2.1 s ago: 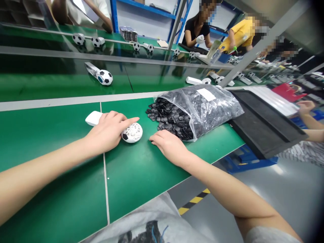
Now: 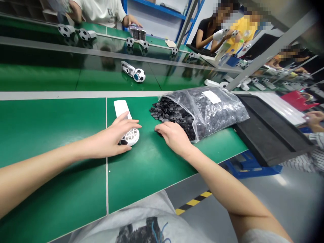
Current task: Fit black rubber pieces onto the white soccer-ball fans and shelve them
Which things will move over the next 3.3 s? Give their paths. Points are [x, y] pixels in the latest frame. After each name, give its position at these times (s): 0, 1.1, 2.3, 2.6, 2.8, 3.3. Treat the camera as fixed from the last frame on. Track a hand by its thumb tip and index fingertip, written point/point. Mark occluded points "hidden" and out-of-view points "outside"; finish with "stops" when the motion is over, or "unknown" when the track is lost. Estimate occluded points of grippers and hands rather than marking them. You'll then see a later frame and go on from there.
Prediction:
white soccer-ball fan: [128, 130] [125, 132] [128, 129] [124, 128] [121, 133] [121, 132]
black rubber piece: [156, 130] [133, 147] [128, 142] [122, 142] [113, 145] hidden
black rubber piece: hidden hidden [155, 131] [147, 132] [130, 140] [126, 142]
left hand: [129, 145]/[139, 129] [131, 147]/[139, 132] [129, 146]/[136, 133] [128, 146]/[131, 129] [119, 148]/[131, 135] [128, 144]/[130, 135]
right hand: [159, 130]/[156, 131] [137, 145]/[135, 146] [156, 132]/[156, 133] [149, 131]/[146, 133] [133, 139]/[131, 141] [128, 138]/[127, 142]

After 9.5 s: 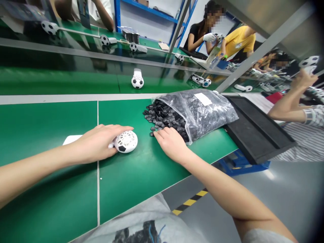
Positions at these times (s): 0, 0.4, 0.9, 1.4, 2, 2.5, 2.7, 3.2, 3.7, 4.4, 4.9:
white soccer-ball fan: [122, 142] [117, 142] [118, 139] [120, 140] [117, 137] [115, 138] [115, 136] [115, 135] [114, 136] [112, 141] [110, 142]
black rubber piece: [152, 134] [143, 141] [126, 148] [127, 147] [110, 148] [109, 149] [110, 148] hidden hidden hidden hidden
black rubber piece: hidden hidden hidden hidden [153, 134] [127, 145] [123, 147] [121, 146] [111, 149] [98, 149] [98, 149]
black rubber piece: hidden hidden hidden hidden hidden hidden hidden hidden [151, 135] [129, 145] [116, 148]
left hand: [116, 145]/[133, 129] [109, 140]/[132, 129] [135, 153]/[132, 131] [130, 149]/[131, 136] [119, 152]/[128, 132] [118, 153]/[128, 135] [124, 151]/[129, 136] [121, 148]/[129, 139] [117, 152]/[122, 133] [102, 152]/[121, 136] [104, 154]/[121, 137]
right hand: [157, 137]/[155, 134] [146, 141]/[142, 138] [131, 146]/[128, 148] [128, 143]/[131, 133] [153, 130]/[151, 130] [131, 146]/[128, 145] [125, 146]/[124, 147] [122, 147]/[128, 144] [153, 136]/[149, 135] [133, 146]/[128, 145] [119, 149]/[116, 151]

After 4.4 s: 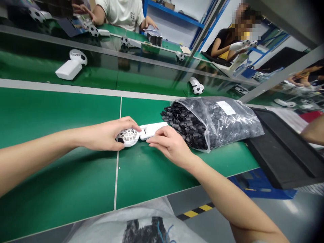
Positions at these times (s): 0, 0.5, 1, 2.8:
white soccer-ball fan: [134, 136] [133, 136] [129, 135] [135, 78]
black rubber piece: [148, 142] [136, 143] hidden hidden
left hand: [124, 144]/[141, 132] [125, 146]/[140, 133] [134, 144]/[139, 134] [84, 48]/[67, 18]
right hand: [152, 144]/[147, 142] [140, 144]/[137, 145] [133, 142]/[132, 143] unknown

